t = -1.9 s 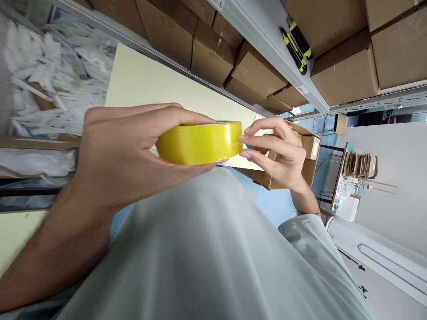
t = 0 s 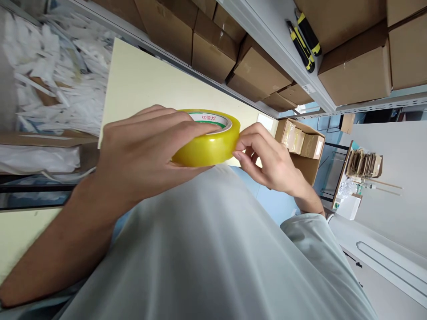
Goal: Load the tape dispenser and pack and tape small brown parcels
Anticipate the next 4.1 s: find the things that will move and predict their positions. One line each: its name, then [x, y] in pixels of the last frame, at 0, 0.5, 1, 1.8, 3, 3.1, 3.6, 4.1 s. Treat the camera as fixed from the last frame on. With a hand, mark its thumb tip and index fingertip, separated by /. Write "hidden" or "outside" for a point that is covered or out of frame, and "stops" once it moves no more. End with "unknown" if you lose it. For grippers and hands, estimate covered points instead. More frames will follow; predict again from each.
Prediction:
yellow roll of packing tape: [204, 139] [204, 134] [203, 140] [211, 148] [217, 159] [213, 156] [213, 147] [210, 144]
left hand: [219, 151]/[221, 131] [212, 144]/[219, 128] [216, 143]/[219, 127] [224, 151]/[224, 137] [227, 158]/[227, 147] [225, 156]/[224, 145] [219, 155]/[228, 140] [213, 152]/[225, 137]
right hand: [233, 155]/[228, 149] [232, 153]/[228, 143] [229, 153]/[225, 143] [233, 162]/[233, 150] [237, 168]/[229, 169] [234, 175]/[229, 175] [234, 162]/[227, 162] [231, 162]/[224, 156]

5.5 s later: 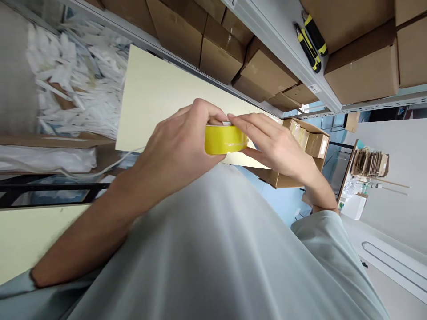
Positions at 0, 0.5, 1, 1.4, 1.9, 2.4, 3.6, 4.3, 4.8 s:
yellow roll of packing tape: [224, 138] [212, 135] [225, 148] [225, 148] [228, 157] [227, 158] [228, 152] [220, 132] [220, 149]
left hand: [228, 149]/[223, 122] [221, 148]/[210, 129] [226, 161]/[222, 142] [233, 164]/[222, 139] [233, 178]/[224, 147] [238, 178]/[226, 149] [234, 165]/[229, 144] [230, 149]/[226, 126] [234, 165]/[217, 135]
right hand: [237, 148]/[220, 120] [244, 156]/[244, 118] [260, 154]/[257, 145] [256, 153]/[254, 148] [263, 166]/[259, 158] [261, 170]/[260, 148] [253, 163]/[254, 150] [221, 163]/[219, 160] [264, 154]/[261, 140]

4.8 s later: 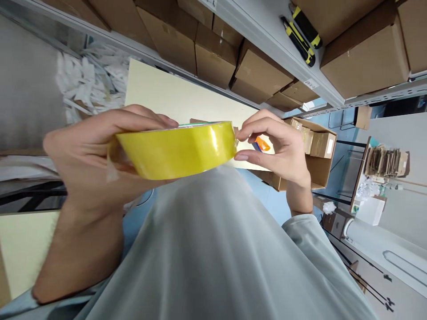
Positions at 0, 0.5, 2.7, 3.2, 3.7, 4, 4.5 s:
yellow roll of packing tape: [180, 150] [192, 151] [184, 143] [181, 149] [181, 157] [187, 154] [186, 152]
left hand: [199, 168]/[176, 135] [209, 168]/[180, 139] [202, 145]/[168, 99] [212, 165]/[186, 127] [214, 176]/[191, 132] [213, 182]/[193, 133] [212, 176]/[194, 125]

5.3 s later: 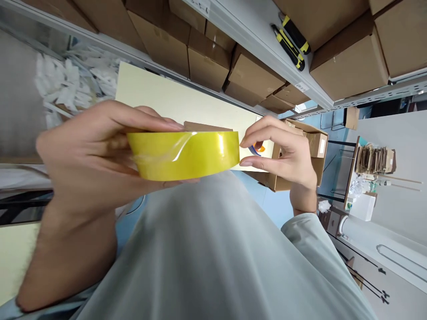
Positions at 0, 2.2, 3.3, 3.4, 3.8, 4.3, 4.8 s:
yellow roll of packing tape: [186, 155] hidden [191, 137] [189, 138] [186, 138] [182, 137] [190, 145]
right hand: [239, 165]/[236, 147] [232, 153]/[220, 145] [228, 154]/[229, 138] [226, 155]/[224, 139] [222, 155]/[219, 140] [220, 155]/[217, 140] [217, 163]/[223, 131]

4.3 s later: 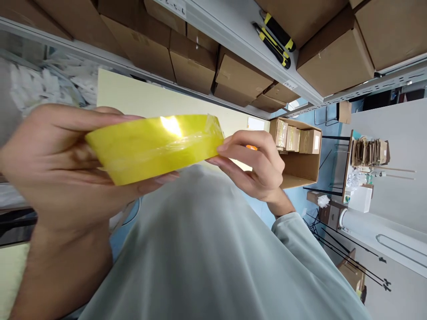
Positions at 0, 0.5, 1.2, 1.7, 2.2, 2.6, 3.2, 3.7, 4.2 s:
yellow roll of packing tape: [159, 148] [165, 155] [163, 173] [169, 170] [165, 161] [164, 161] [167, 159] stops
left hand: [178, 181]/[126, 126] [162, 194]/[127, 135] [196, 198]/[169, 153] [198, 190]/[158, 158] [203, 186]/[164, 141] [202, 176]/[171, 140] [204, 178]/[174, 140] [204, 179]/[173, 138] [208, 182]/[175, 139]
right hand: [205, 162]/[200, 146] [198, 172]/[202, 137] [193, 187]/[179, 161] [196, 182]/[176, 156] [182, 189]/[179, 134] [183, 186]/[178, 135] [184, 184]/[169, 145] [192, 180]/[180, 138] [196, 182]/[185, 139]

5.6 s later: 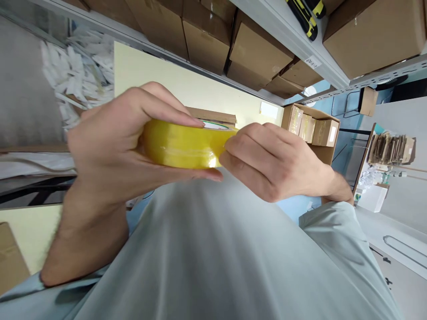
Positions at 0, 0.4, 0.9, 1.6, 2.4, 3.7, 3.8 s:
yellow roll of packing tape: [189, 144] [192, 145] [192, 144] [189, 150] [186, 160] [201, 156] [204, 157]
left hand: [224, 171]/[196, 123] [223, 178]/[204, 127] [225, 185]/[205, 124] [230, 179]/[204, 131] [218, 204]/[198, 132] [237, 191]/[209, 137] [241, 195]/[209, 139]
right hand: [227, 178]/[204, 169] [237, 171]/[224, 173] [243, 170]/[227, 164] [253, 176]/[228, 172] [245, 189]/[236, 184] [252, 178]/[229, 166] [250, 177]/[228, 165]

